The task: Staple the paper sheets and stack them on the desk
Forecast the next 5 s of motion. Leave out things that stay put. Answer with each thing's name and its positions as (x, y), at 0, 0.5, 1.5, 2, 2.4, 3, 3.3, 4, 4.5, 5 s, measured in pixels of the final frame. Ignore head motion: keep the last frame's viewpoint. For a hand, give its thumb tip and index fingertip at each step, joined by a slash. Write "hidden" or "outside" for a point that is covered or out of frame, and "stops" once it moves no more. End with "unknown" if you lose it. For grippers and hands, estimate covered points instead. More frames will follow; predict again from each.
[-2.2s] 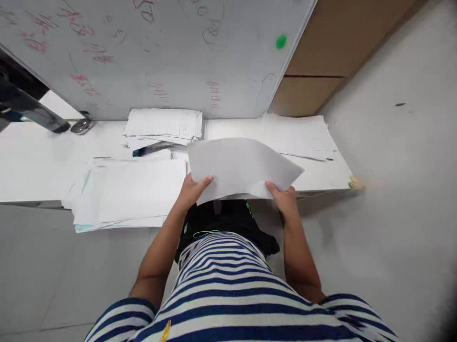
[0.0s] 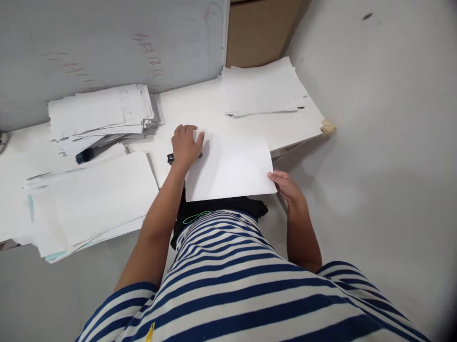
black stapler: (184, 158) (186, 158) (178, 152) (178, 155) (173, 159) stops
blank white paper sheets: (230, 166) (231, 166) (273, 93) (255, 93) (255, 89) stops
off-white printed form sheets: (100, 199) (100, 199) (100, 199) (100, 199) (100, 199) (81, 209) (85, 206) (90, 203) (74, 207) (57, 123)
left hand: (202, 135)/(199, 131) (203, 135)/(200, 133) (187, 153)/(179, 149) (186, 157)/(180, 151) (178, 159)/(162, 147) (125, 186)/(129, 183) (127, 183)/(114, 179) (135, 181)/(122, 176) (115, 188)/(117, 185) (62, 204)/(66, 200)
right hand: (267, 175)/(264, 178) (264, 173)/(261, 180) (305, 100)/(304, 102) (230, 115)/(237, 108) (232, 113)/(244, 101) (232, 115)/(244, 102) (231, 115)/(244, 103) (233, 114)/(245, 103) (233, 114)/(245, 102) (210, 140)/(228, 96)

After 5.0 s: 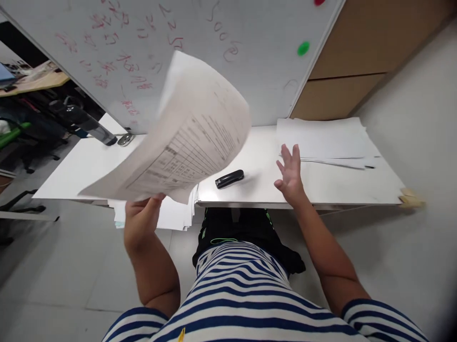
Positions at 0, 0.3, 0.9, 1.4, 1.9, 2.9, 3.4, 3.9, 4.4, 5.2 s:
off-white printed form sheets: (184, 141) (232, 182) (242, 188) (301, 169) (286, 169) (293, 196) (294, 192) (276, 201) stops
left hand: (164, 188)/(164, 186) (198, 176)/(196, 177) (205, 178)/(202, 180) (237, 179)/(228, 171) (245, 176)/(244, 179) (233, 180)/(229, 176) (233, 181)/(230, 176) (234, 184)/(232, 177) (249, 158)/(247, 159) (239, 178)/(238, 168)
right hand: (268, 172)/(294, 141) (261, 166)/(275, 153) (270, 183)/(270, 178) (326, 177)/(329, 171) (311, 185)/(312, 182) (328, 210)/(328, 208) (328, 207)/(329, 204) (309, 207)/(309, 205) (306, 209)/(305, 207) (313, 213)/(310, 212)

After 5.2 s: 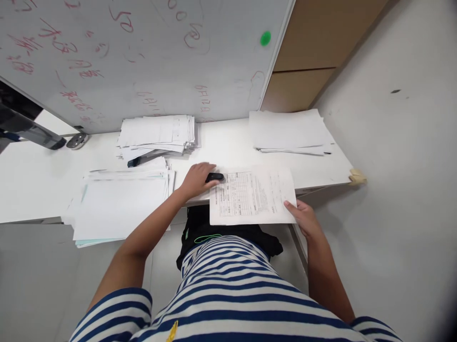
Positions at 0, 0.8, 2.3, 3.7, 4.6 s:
off-white printed form sheets: (252, 197) (280, 167) (287, 129) stops
white sheets with black edge marks: (120, 207) (120, 207) (120, 207) (241, 202) (235, 168)
left hand: (216, 175)/(215, 165) (210, 174)/(206, 168) (167, 198)/(145, 192) (214, 216)/(208, 215) (199, 184)/(197, 181)
right hand: (285, 201)/(283, 200) (308, 177)/(310, 176) (263, 145)/(273, 133) (264, 178)/(265, 150) (263, 177)/(262, 176)

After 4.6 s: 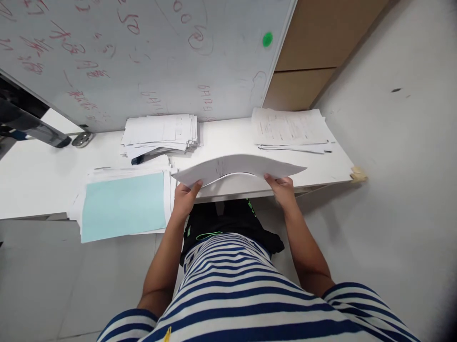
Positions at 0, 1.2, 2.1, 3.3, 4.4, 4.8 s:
white sheets with black edge marks: (237, 166) (263, 187) (249, 190) (256, 198) stops
left hand: (202, 181)/(199, 179) (215, 173)/(212, 166) (231, 156)/(225, 154) (206, 170)/(204, 166) (216, 178)/(214, 172) (215, 177)/(213, 172)
right hand: (264, 175)/(264, 174) (290, 199)/(292, 197) (278, 198)/(279, 198) (288, 203)/(290, 203) (287, 205)/(288, 205) (285, 205)/(286, 204)

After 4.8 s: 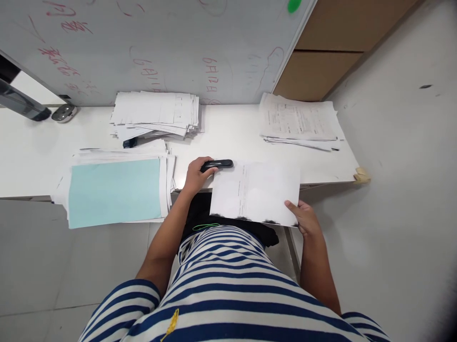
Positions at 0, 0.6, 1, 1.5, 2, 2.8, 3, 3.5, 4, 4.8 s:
white sheets with black edge marks: (256, 192) (312, 168) (301, 102) (309, 124) (303, 124) stops
light blue and white sheets: (115, 192) (115, 192) (115, 192) (115, 192) (115, 192) (116, 192) (189, 169) (228, 177) (225, 169) (230, 168)
left hand: (215, 168)/(213, 161) (211, 164)/(207, 158) (212, 164)/(209, 159) (213, 163)/(209, 157) (172, 181)/(146, 170) (150, 183)/(153, 182) (196, 210)/(202, 209) (182, 178)/(179, 178) stops
right hand: (285, 201)/(285, 200) (337, 186)/(340, 186) (331, 114)/(330, 118) (274, 133)/(296, 114) (262, 142)/(275, 130) (262, 142)/(272, 130) (240, 171)/(242, 146) (263, 180)/(263, 168) (267, 167)/(267, 164) (274, 168)/(274, 169)

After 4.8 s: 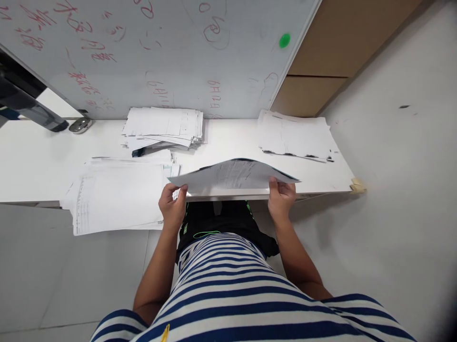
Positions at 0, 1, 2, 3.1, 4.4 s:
light blue and white sheets: (232, 176) (230, 171) (268, 195) (252, 197) (283, 188)
left hand: (184, 185)/(182, 186) (185, 182)/(181, 181) (216, 173)/(212, 164) (239, 146)/(235, 140) (217, 173)/(213, 167)
right hand: (273, 176)/(273, 178) (267, 179)/(269, 177) (299, 210)/(299, 207) (285, 205)/(282, 203) (311, 210)/(312, 208)

